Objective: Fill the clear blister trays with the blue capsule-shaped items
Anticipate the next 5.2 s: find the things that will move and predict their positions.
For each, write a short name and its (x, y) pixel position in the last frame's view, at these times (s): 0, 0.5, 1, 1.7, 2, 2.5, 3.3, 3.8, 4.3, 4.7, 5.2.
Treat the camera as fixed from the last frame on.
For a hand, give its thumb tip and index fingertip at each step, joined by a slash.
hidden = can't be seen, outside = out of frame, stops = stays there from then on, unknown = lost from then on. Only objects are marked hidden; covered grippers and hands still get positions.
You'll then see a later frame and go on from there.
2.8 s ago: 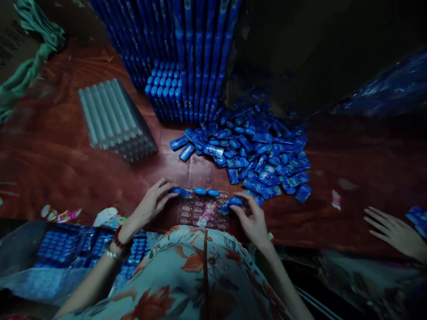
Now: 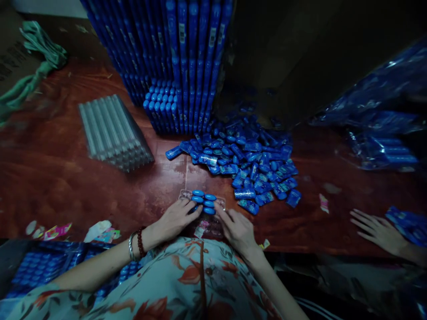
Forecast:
clear blister tray: (202, 213) (201, 212) (201, 212) (200, 207) (199, 205) (196, 205) (198, 204) (202, 201) stops
blue capsule-shaped item: (209, 211) (209, 199) stops
blue capsule-shaped item: (173, 153) (177, 154) (180, 213) (187, 209) (191, 206) (194, 202) stops
blue capsule-shaped item: (244, 194) (241, 194) (215, 225) (212, 218) (210, 213) (206, 206) stops
blue capsule-shaped item: hidden hidden hidden hidden (185, 154) (189, 155) (192, 217) (194, 207) stops
blue capsule-shaped item: hidden (235, 209) (235, 209) (235, 209) (235, 209) (234, 209) (203, 216) (207, 211) stops
blue capsule-shaped item: hidden hidden hidden hidden hidden hidden (202, 175) (202, 175) (184, 191) (168, 206) (175, 216)
blue capsule-shaped item: hidden hidden hidden hidden hidden hidden hidden hidden (246, 190) (218, 225) (214, 225)
left hand: (195, 217)/(205, 212) (176, 157)/(176, 153) (176, 217)/(179, 207) (192, 221)/(202, 213) (185, 206)/(190, 190) (190, 159)/(192, 150) (188, 221)/(194, 218) (184, 190)/(188, 183) unknown
right hand: (224, 216)/(213, 204) (244, 197)/(243, 194) (223, 230)/(221, 222) (209, 223)/(200, 215) (207, 215)/(198, 205) (234, 211)/(239, 212) (206, 222)/(198, 218) (238, 202)/(228, 190) (246, 195)/(242, 182) (221, 224)/(216, 217) (218, 232)/(214, 220)

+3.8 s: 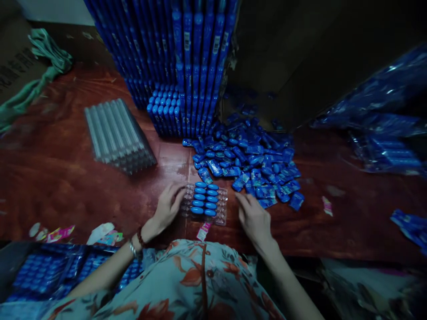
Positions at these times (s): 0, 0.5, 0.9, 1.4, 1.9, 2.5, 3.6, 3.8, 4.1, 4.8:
blue capsule-shaped item: (205, 176) (187, 193) (171, 208) (178, 218) (189, 216) hidden (197, 216) stops
blue capsule-shaped item: hidden (249, 193) (221, 228) (217, 228) (204, 222) (208, 225) stops
blue capsule-shaped item: hidden hidden hidden hidden hidden hidden (190, 166) (180, 174) (181, 178) (190, 183)
blue capsule-shaped item: hidden hidden hidden hidden hidden hidden (248, 185) (242, 203) stops
right hand: (241, 205)/(231, 193) (249, 197)/(245, 185) (224, 227)/(219, 220) (221, 235)/(217, 223) (215, 229)/(204, 219) (214, 231)/(206, 219) (245, 190)/(247, 184) (248, 204)/(246, 199) (247, 201)/(246, 194) (244, 202)/(244, 208)

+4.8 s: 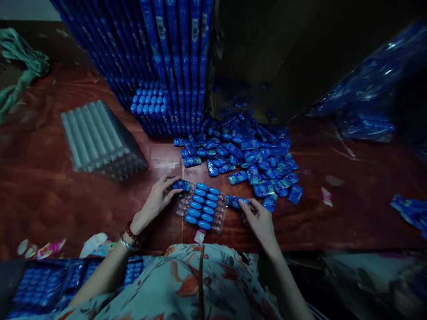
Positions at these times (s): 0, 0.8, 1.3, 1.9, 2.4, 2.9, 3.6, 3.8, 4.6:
blue capsule-shaped item: (181, 186) (187, 185) (190, 182) (194, 179) stops
blue capsule-shaped item: (235, 203) (226, 198) (228, 191) (230, 182) stops
blue capsule-shaped item: hidden hidden hidden hidden (186, 163) (186, 187) (191, 182) stops
blue capsule-shaped item: hidden hidden hidden hidden (242, 181) (238, 191) (231, 189) stops
left hand: (182, 188)/(183, 178) (180, 189)/(188, 186) (191, 189)/(190, 191) (189, 182)/(196, 172) (187, 164)/(184, 162) (183, 191)/(182, 186) (188, 191)/(202, 187) (190, 191)/(201, 183) (189, 153)/(192, 149)
right hand: (240, 201)/(241, 206) (229, 201)/(232, 196) (229, 194)/(226, 197) (237, 182)/(234, 175) (241, 185)/(244, 180) (243, 198)/(239, 190) (235, 195)/(225, 191) (233, 196)/(225, 184) (259, 195)/(260, 188)

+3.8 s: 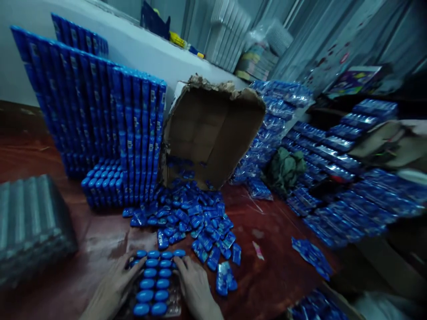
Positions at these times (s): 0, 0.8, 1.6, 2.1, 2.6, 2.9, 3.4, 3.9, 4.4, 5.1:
blue capsule-shaped item: hidden (128, 216) (102, 297) (103, 287) (133, 274) (137, 267) (133, 272) (133, 272) (133, 272) hidden
blue capsule-shaped item: hidden (205, 256) hidden hidden (180, 268) (178, 267) (177, 269) (177, 269) (177, 269) hidden
blue capsule-shaped item: hidden hidden hidden hidden (143, 234) (143, 234) (144, 230) (133, 232) (104, 296) (128, 288)
blue capsule-shaped item: hidden hidden hidden hidden hidden hidden (202, 259) (182, 282) (177, 283) (174, 281)
left hand: (129, 279)/(145, 262) (138, 225)/(142, 220) (107, 300)/(110, 276) (107, 290)/(107, 286) (125, 281)/(135, 275) (130, 280)/(141, 278) (147, 236)/(145, 222) (136, 234)/(130, 228) (99, 299)/(99, 280) (120, 300)/(138, 282)
right hand: (180, 272)/(172, 258) (203, 264)/(205, 256) (178, 280)/(170, 273) (179, 275)/(172, 269) (181, 275)/(172, 266) (184, 271)/(177, 262) (199, 260)/(204, 256) (184, 287)/(183, 271) (182, 284)/(172, 278) (184, 284)/(178, 271)

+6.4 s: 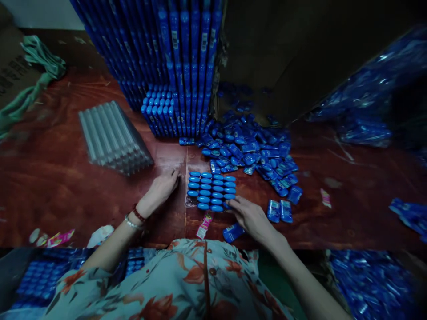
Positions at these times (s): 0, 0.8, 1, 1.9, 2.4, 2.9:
blue capsule-shaped item: (180, 179) (189, 191) (185, 189) (195, 196) (196, 196) (193, 194)
left hand: (176, 179)/(178, 175) (182, 196)/(191, 192) (177, 197)/(188, 190) (185, 205)/(196, 198) (188, 201)/(197, 196) (185, 174)/(190, 168)
right hand: (234, 207)/(226, 206) (232, 204)/(227, 201) (232, 204)/(226, 202) (231, 204)/(227, 202) (233, 203)/(227, 201) (247, 206)/(246, 198)

